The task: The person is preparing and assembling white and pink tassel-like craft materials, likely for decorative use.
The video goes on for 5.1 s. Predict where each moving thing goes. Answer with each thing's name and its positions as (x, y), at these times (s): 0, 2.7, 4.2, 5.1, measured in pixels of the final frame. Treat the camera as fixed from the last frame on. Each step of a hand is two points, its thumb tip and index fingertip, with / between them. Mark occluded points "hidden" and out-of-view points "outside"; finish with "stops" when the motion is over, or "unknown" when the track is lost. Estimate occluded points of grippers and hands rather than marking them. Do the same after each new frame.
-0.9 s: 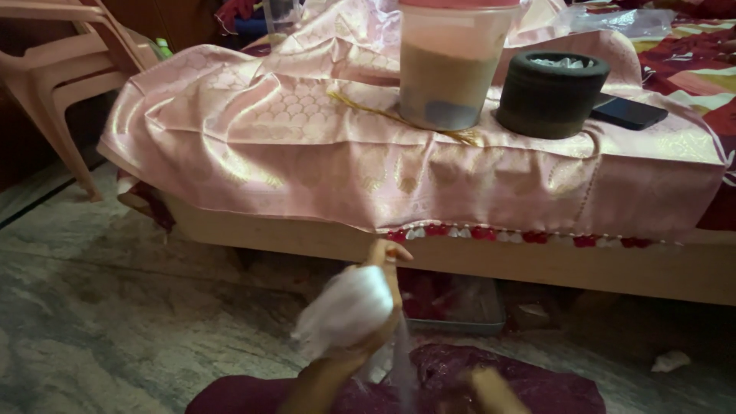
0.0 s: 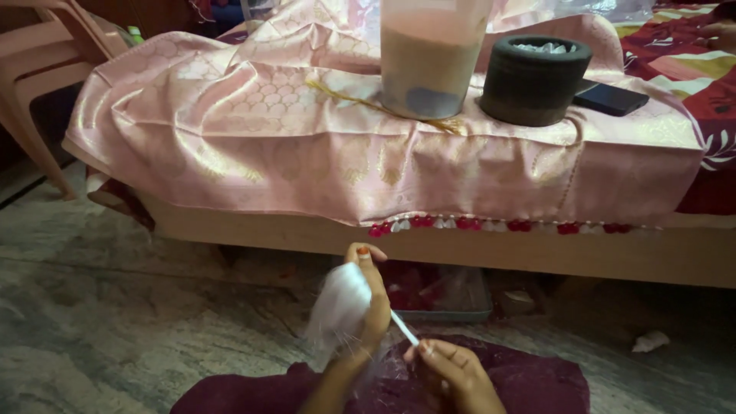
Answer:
white thread bundle: (343, 301) outside outside outside
left hand: (366, 249)/(382, 257) (359, 342)/(379, 347) outside outside
right hand: (422, 351)/(410, 359) outside/(413, 402) unknown

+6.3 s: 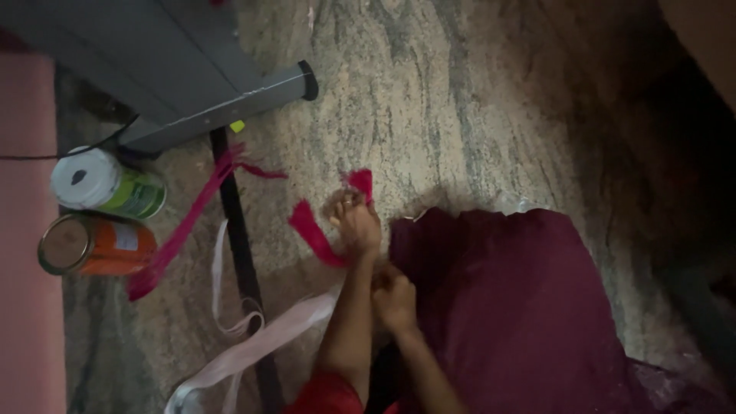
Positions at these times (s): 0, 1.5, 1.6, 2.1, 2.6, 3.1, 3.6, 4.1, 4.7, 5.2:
thick pink thread bundle: (330, 256) outside (735, 329) outside outside outside outside outside outside outside
left hand: (371, 204)/(360, 195) outside outside outside outside unknown
right hand: (378, 280)/(376, 268) outside outside outside outside outside outside outside outside outside

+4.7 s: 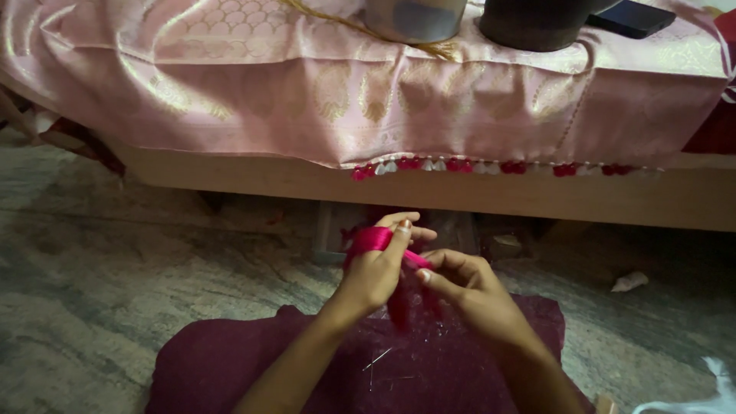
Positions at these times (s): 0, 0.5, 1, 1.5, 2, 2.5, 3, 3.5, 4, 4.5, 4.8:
thick pink thread bundle: (371, 240) (357, 242) (346, 266) (375, 289) (363, 274) (388, 291) (376, 250) (376, 246) (364, 241) (357, 247) (355, 247)
left hand: (400, 223)/(418, 218) (383, 219)/(406, 215) (378, 229)/(403, 231) (407, 242)/(418, 251) (380, 231)/(403, 247) (416, 243)/(428, 261) (405, 213)/(442, 244) (411, 212)/(446, 244) (396, 206)/(434, 243) (386, 210)/(418, 237) (383, 213)/(416, 237)
right hand: (421, 277)/(416, 279) (424, 285)/(414, 292) (440, 320)/(436, 324) (433, 308)/(419, 290) (431, 325)/(416, 331) (432, 326)/(425, 290) (421, 295)/(414, 275) (420, 283)/(417, 264) (430, 287)/(426, 286) (422, 291)/(411, 291) (438, 300)/(426, 307)

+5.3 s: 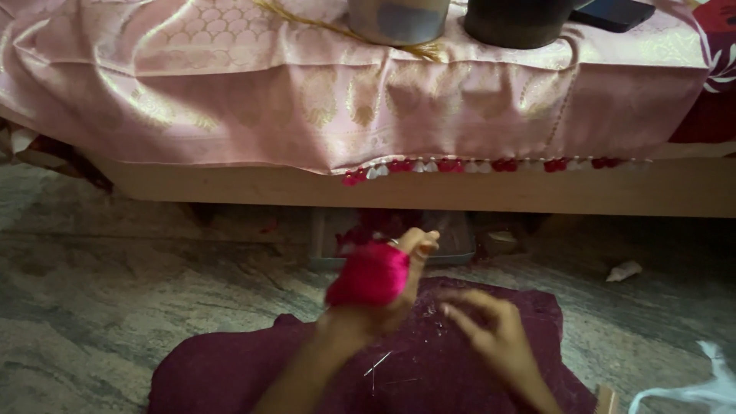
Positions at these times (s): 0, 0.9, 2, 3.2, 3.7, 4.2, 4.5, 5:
thick pink thread bundle: (371, 275) (339, 266) (389, 305) (454, 390) (461, 377) (476, 348) (404, 296) (376, 269)
thin pink thread strand: hidden hidden hidden (599, 308) outside (732, 332) (628, 360) (628, 360)
left hand: (425, 241)/(433, 248) (357, 216)/(375, 226) (418, 264)/(425, 267) (400, 360)/(432, 391) unknown
right hand: (444, 323)/(444, 306) (458, 347)/(449, 351) (443, 327)/(433, 297) (629, 290)/(626, 289) outside (631, 344)/(643, 353) (559, 298)/(565, 291) (428, 296)/(418, 280)

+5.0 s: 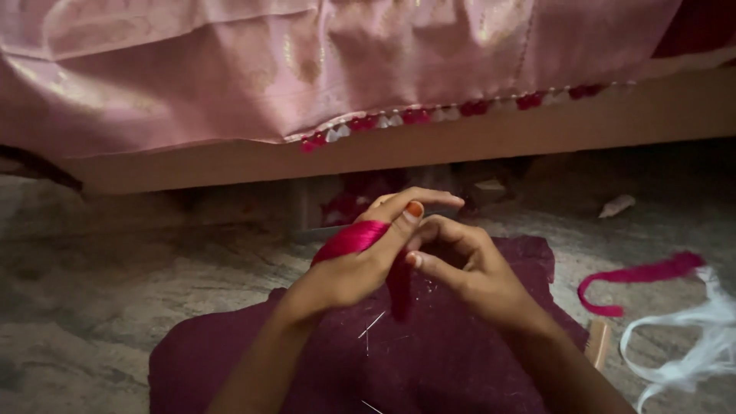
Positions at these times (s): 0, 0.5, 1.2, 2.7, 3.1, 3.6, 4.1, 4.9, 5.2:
thick pink thread bundle: (352, 240) (340, 238) (346, 219) (328, 255) (352, 255) (345, 236) (340, 231) (331, 228) (347, 239)
left hand: (415, 203)/(454, 204) (396, 199)/(438, 207) (398, 186)/(433, 197) (367, 188)/(379, 183) (399, 198)/(406, 197) (400, 183)/(417, 198) (388, 178)/(407, 193) (362, 182)/(387, 192) (391, 193)/(412, 200)
right hand: (411, 262)/(400, 246) (406, 260)/(397, 250) (398, 254)/(389, 244) (428, 337)/(419, 326) (397, 272)/(386, 268) (406, 261)/(401, 251) (402, 258)/(394, 248) (406, 258)/(397, 256) (418, 322)/(413, 320)

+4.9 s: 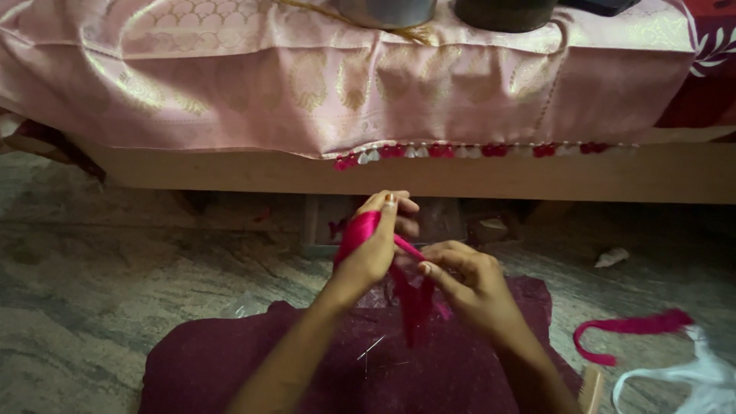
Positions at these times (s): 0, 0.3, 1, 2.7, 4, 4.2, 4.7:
thick pink thread bundle: (358, 235) (370, 247) (349, 258) (359, 312) (338, 240) (334, 236) (331, 219)
thin pink thread strand: hidden hidden hidden (719, 301) (616, 286) stops
left hand: (392, 194)/(412, 206) (421, 205)/(437, 215) (383, 206)/(393, 205) (326, 287)/(364, 297) (379, 182)/(402, 167) (368, 178)/(398, 169) (379, 177)/(413, 191)
right hand: (425, 270)/(416, 268) (429, 336)/(423, 335) (415, 291)/(401, 294) (650, 306)/(652, 312) (393, 270)/(374, 268) (385, 272)/(371, 278) (393, 268)/(388, 264)

